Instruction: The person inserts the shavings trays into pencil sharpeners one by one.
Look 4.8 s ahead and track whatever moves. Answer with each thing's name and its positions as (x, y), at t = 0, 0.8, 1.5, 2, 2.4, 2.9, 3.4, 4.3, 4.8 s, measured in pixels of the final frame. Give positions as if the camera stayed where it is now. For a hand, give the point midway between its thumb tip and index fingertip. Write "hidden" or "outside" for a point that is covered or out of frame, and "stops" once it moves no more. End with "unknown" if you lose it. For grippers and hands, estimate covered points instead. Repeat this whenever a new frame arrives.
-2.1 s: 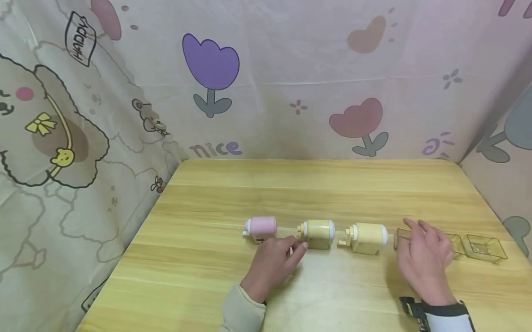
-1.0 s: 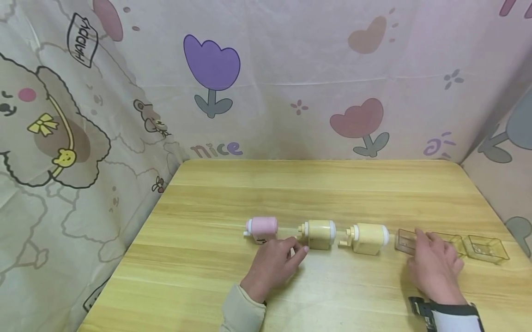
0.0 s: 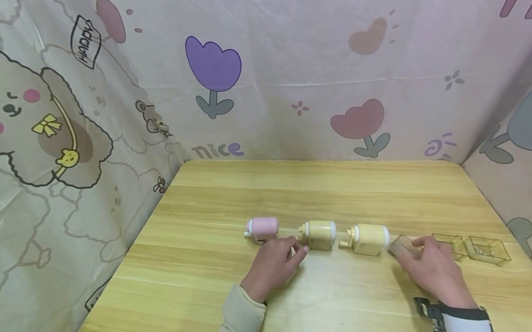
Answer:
pink pencil sharpener: (263, 229) (263, 229) (263, 229) (263, 229) (263, 229) (263, 229) (267, 227) (274, 236) (298, 260)
clear pinkish shavings tray: (404, 249) (401, 271) (380, 284) (357, 286) (352, 278) (350, 272) stops
left hand: (299, 255) (297, 253) (298, 254) (299, 254) (299, 254) (298, 250) (270, 228) (274, 240) (297, 262)
right hand: (404, 246) (401, 273) (384, 288) (361, 286) (355, 281) (352, 276) stops

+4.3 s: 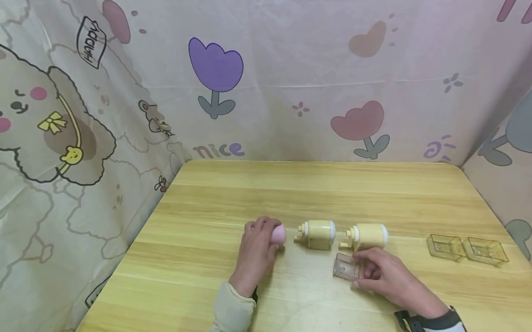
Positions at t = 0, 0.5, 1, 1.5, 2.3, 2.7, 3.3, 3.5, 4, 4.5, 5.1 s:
pink pencil sharpener: (274, 235) (297, 258) (307, 261) (311, 262) (315, 263) stops
clear pinkish shavings tray: (347, 267) (348, 268) (347, 271) (345, 274) (339, 275) stops
left hand: (274, 238) (296, 260) (307, 263) (309, 264) (312, 263) stops
right hand: (350, 274) (350, 274) (350, 277) (347, 281) (340, 282) (341, 278) (341, 274) (339, 276) stops

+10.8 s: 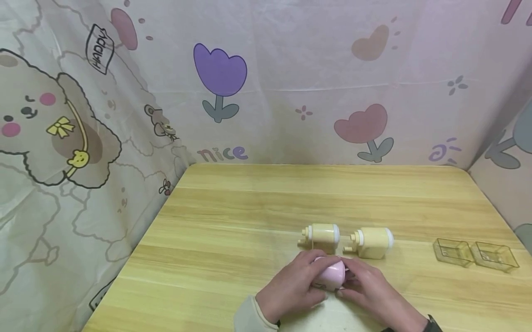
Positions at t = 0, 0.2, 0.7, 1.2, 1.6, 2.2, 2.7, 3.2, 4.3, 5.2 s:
pink pencil sharpener: (330, 274) (326, 278) (284, 252) (283, 241) (279, 242) stops
clear yellow shavings tray: (453, 252) (453, 252) (453, 252) (453, 252) (453, 252) (453, 252) (450, 249) (447, 248) (428, 252) (415, 271)
left hand: (328, 277) (323, 280) (281, 256) (284, 241) (316, 268) (319, 286) stops
right hand: (332, 279) (330, 281) (331, 280) (333, 280) (342, 293) (408, 246) (441, 244) (442, 249) (431, 252) (413, 270)

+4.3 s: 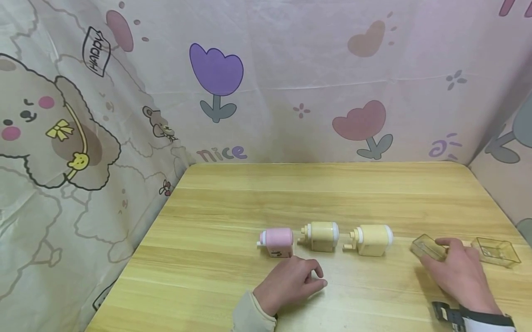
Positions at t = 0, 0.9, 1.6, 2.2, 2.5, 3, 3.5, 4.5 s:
yellow pencil sharpener: (322, 236) (322, 236) (322, 236) (322, 236) (323, 236) (323, 236) (319, 235) (324, 250)
clear yellow shavings tray: (428, 249) (415, 268) (400, 279) (385, 286) (380, 287) (380, 284) stops
left hand: (318, 284) (319, 281) (321, 266) (317, 246) (319, 247) (319, 250) (326, 260) (309, 267)
right hand: (431, 248) (413, 267) (403, 284) (389, 293) (383, 293) (383, 291) stops

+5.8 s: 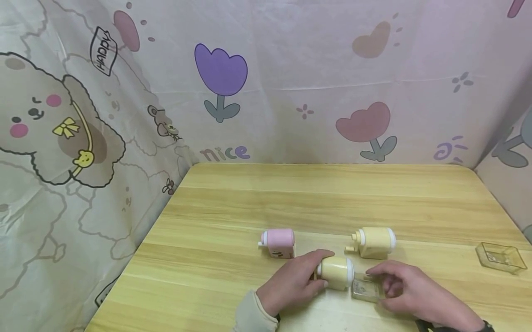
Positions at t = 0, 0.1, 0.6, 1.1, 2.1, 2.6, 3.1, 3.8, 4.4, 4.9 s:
clear yellow shavings tray: (367, 288) (364, 288) (359, 286) (358, 282) stops
right hand: (372, 293) (369, 293) (361, 290) (360, 286) (355, 284) (349, 282) (348, 277) stops

